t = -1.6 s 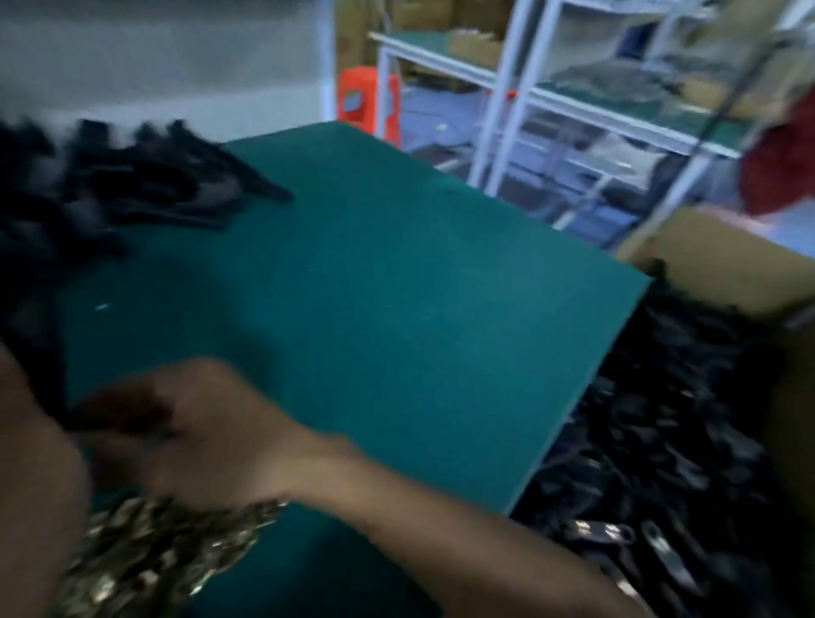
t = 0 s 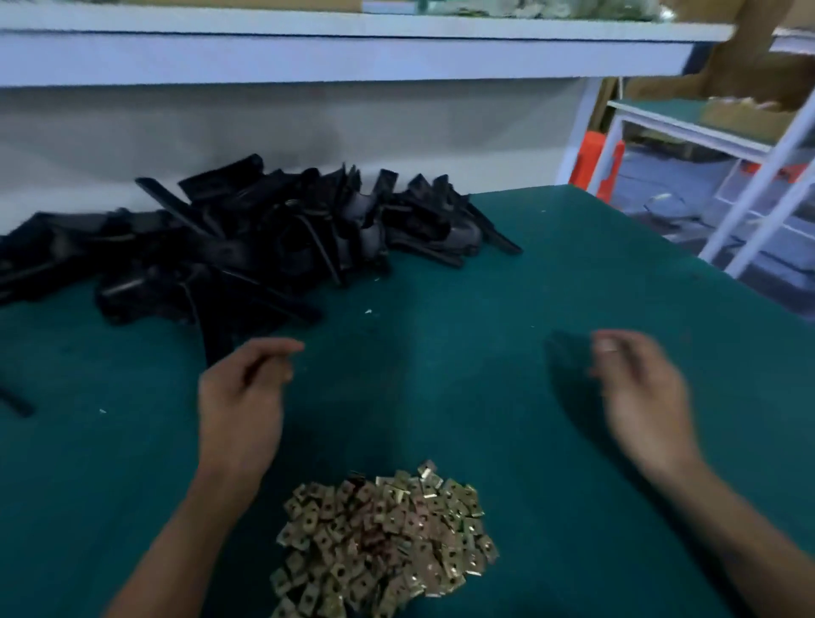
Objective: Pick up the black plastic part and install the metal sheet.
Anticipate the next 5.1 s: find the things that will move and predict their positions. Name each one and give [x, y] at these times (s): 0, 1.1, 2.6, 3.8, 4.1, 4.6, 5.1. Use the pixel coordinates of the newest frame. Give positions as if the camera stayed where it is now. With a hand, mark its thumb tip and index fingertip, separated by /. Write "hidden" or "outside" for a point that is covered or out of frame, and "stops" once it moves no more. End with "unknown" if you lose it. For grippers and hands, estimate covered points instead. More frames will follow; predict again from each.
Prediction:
black plastic bracket: [214, 310] [276, 259] [275, 393] [281, 412] stops
brass metal clip: hidden hidden [406, 445] [336, 385] [335, 382] stops
left hand: [279, 358]/[304, 351] [248, 328]/[279, 310] [268, 349]/[268, 351] [308, 370]/[291, 356] stops
right hand: [608, 337]/[595, 333] [312, 350]/[300, 342] [407, 453]/[404, 448] [343, 381]/[344, 365] [339, 383]/[339, 371] [343, 371]/[348, 382] [334, 382]/[353, 383]

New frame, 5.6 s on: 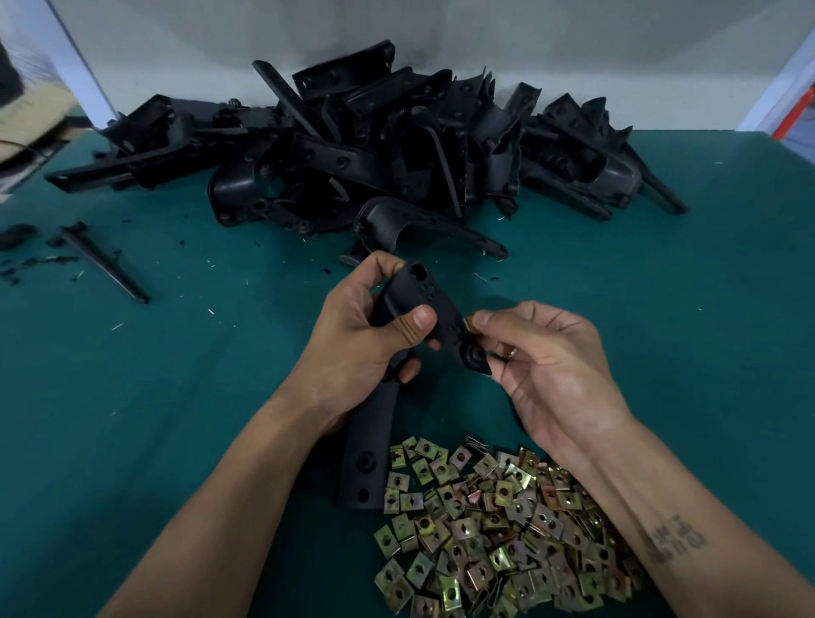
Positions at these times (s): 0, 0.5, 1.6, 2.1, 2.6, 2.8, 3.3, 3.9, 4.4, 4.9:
black plastic bracket: [397, 347] [396, 348] [394, 352] [388, 360] [387, 360] [387, 362] [394, 372] [406, 380] stops
brass metal clip: [469, 324] [464, 324] [459, 331] [458, 338] [458, 341] [458, 343] [468, 359] [477, 372] stops
brass metal clip: hidden hidden hidden [481, 403] [493, 367] [500, 358] [479, 315] [476, 318] [483, 314] [472, 315]
left hand: [435, 310]/[410, 294] [437, 305]/[415, 295] [433, 307]/[412, 299] [432, 311]/[412, 303] [434, 312]/[418, 302] [434, 310]/[418, 302] [444, 325]/[432, 311] [458, 339]/[447, 321] stops
right hand: [473, 322]/[502, 335] [468, 327]/[482, 334] [447, 398]/[483, 395] [489, 418]/[494, 417] [504, 383]/[483, 356] [509, 367]/[492, 348] [484, 332]/[468, 301] [483, 323]/[480, 312] [480, 317]/[492, 316] [474, 318]/[483, 318]

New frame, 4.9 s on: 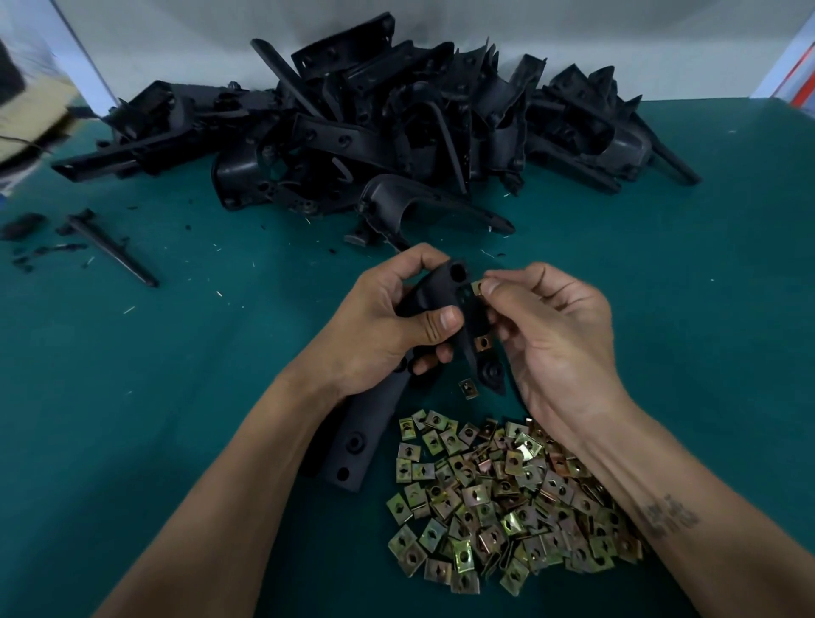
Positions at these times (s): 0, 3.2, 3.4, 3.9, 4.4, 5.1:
black plastic bracket: [414, 198] [414, 198] [414, 198] [450, 157] [421, 257] [368, 294]
brass metal clip: [469, 389] [469, 389] [469, 389] [469, 389] [469, 389] [458, 373]
left hand: [469, 311]/[454, 289] [573, 345]/[594, 350] [368, 287]/[395, 298] [353, 255]/[372, 257] [419, 249]/[428, 252] [404, 272]/[395, 253]
right hand: [480, 291]/[490, 290] outside [645, 378]/[635, 343] [484, 223]/[483, 231] [435, 316]/[415, 329] [460, 381]/[461, 372]

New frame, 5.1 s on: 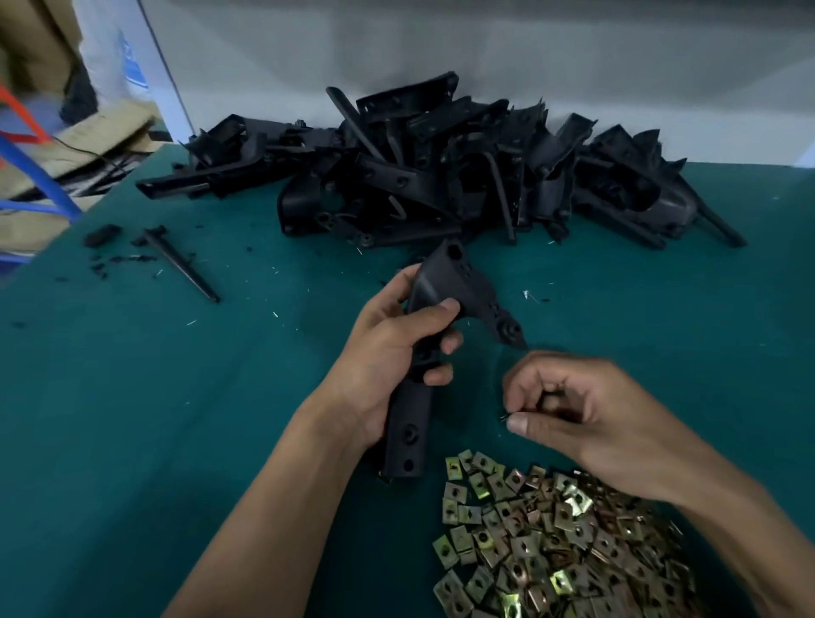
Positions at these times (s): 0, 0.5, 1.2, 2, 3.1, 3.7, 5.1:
black plastic bracket: [427, 331] [445, 362] [453, 362] [449, 362] [439, 362] [340, 321] [462, 380]
brass metal clip: [506, 417] [570, 324] [530, 350] [529, 346] [504, 348] hidden [529, 391]
brass metal clip: [389, 471] [389, 471] [389, 471] [389, 471] [389, 471] [389, 471] [529, 338]
left hand: [462, 313]/[455, 294] [492, 336]/[481, 331] [495, 340]/[483, 331] [491, 336]/[475, 330] [484, 334]/[470, 330] [320, 247]/[353, 262] [504, 356]/[505, 351]
right hand: [508, 425]/[511, 416] [580, 339]/[561, 322] [549, 348]/[556, 341] [539, 349]/[551, 346] [548, 369]/[521, 361] [394, 484]/[374, 425] [545, 347]/[540, 326]

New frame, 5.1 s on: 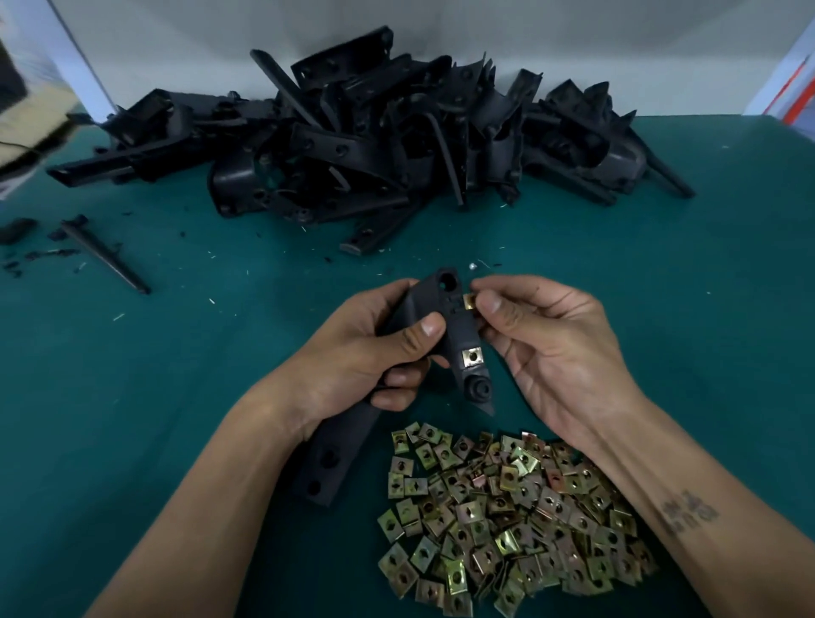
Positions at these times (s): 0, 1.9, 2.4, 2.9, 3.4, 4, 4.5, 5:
black plastic bracket: [614, 159] [614, 159] [614, 159] [614, 159] [624, 158] [522, 225] [401, 289] [385, 292]

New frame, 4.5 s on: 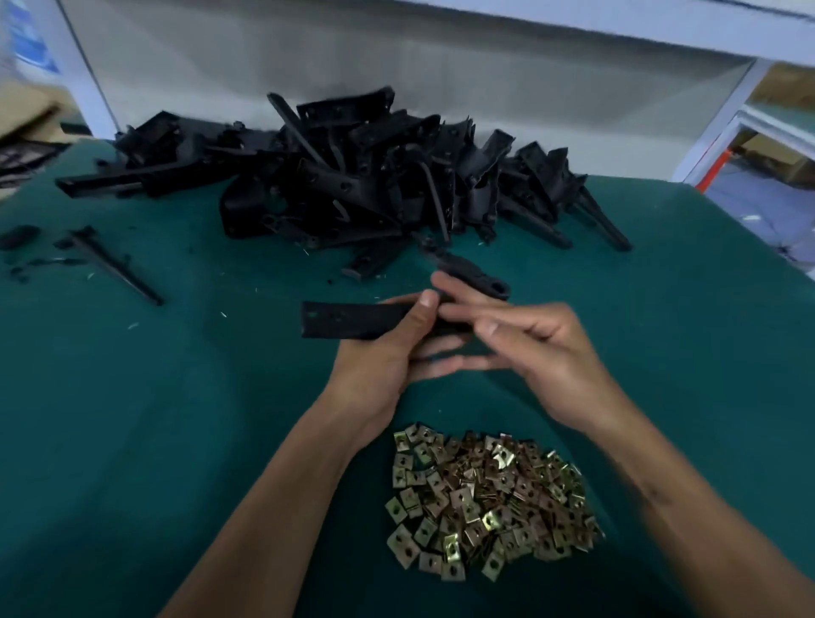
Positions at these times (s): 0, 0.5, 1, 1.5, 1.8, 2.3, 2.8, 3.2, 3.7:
black plastic bracket: [407, 312] [390, 313] [383, 319] [388, 319] [395, 322] [390, 313] [381, 305] stops
brass metal clip: hidden hidden [493, 444] [502, 427] [505, 370] [486, 320] [476, 333] stops
left hand: [431, 292]/[449, 295] [446, 320]/[434, 301] [449, 329]/[438, 331] [454, 337]/[435, 336] [458, 341]/[443, 336] [461, 336]/[437, 314] [442, 316]/[428, 315] [433, 321]/[433, 316] [441, 320]/[442, 315]
right hand: [473, 328]/[443, 309] [482, 346]/[472, 350] [490, 445]/[491, 442] [506, 422]/[505, 422] [507, 363]/[506, 360] [489, 336]/[485, 324] [484, 341]/[472, 315] [477, 349]/[480, 333] [479, 344]/[480, 327]

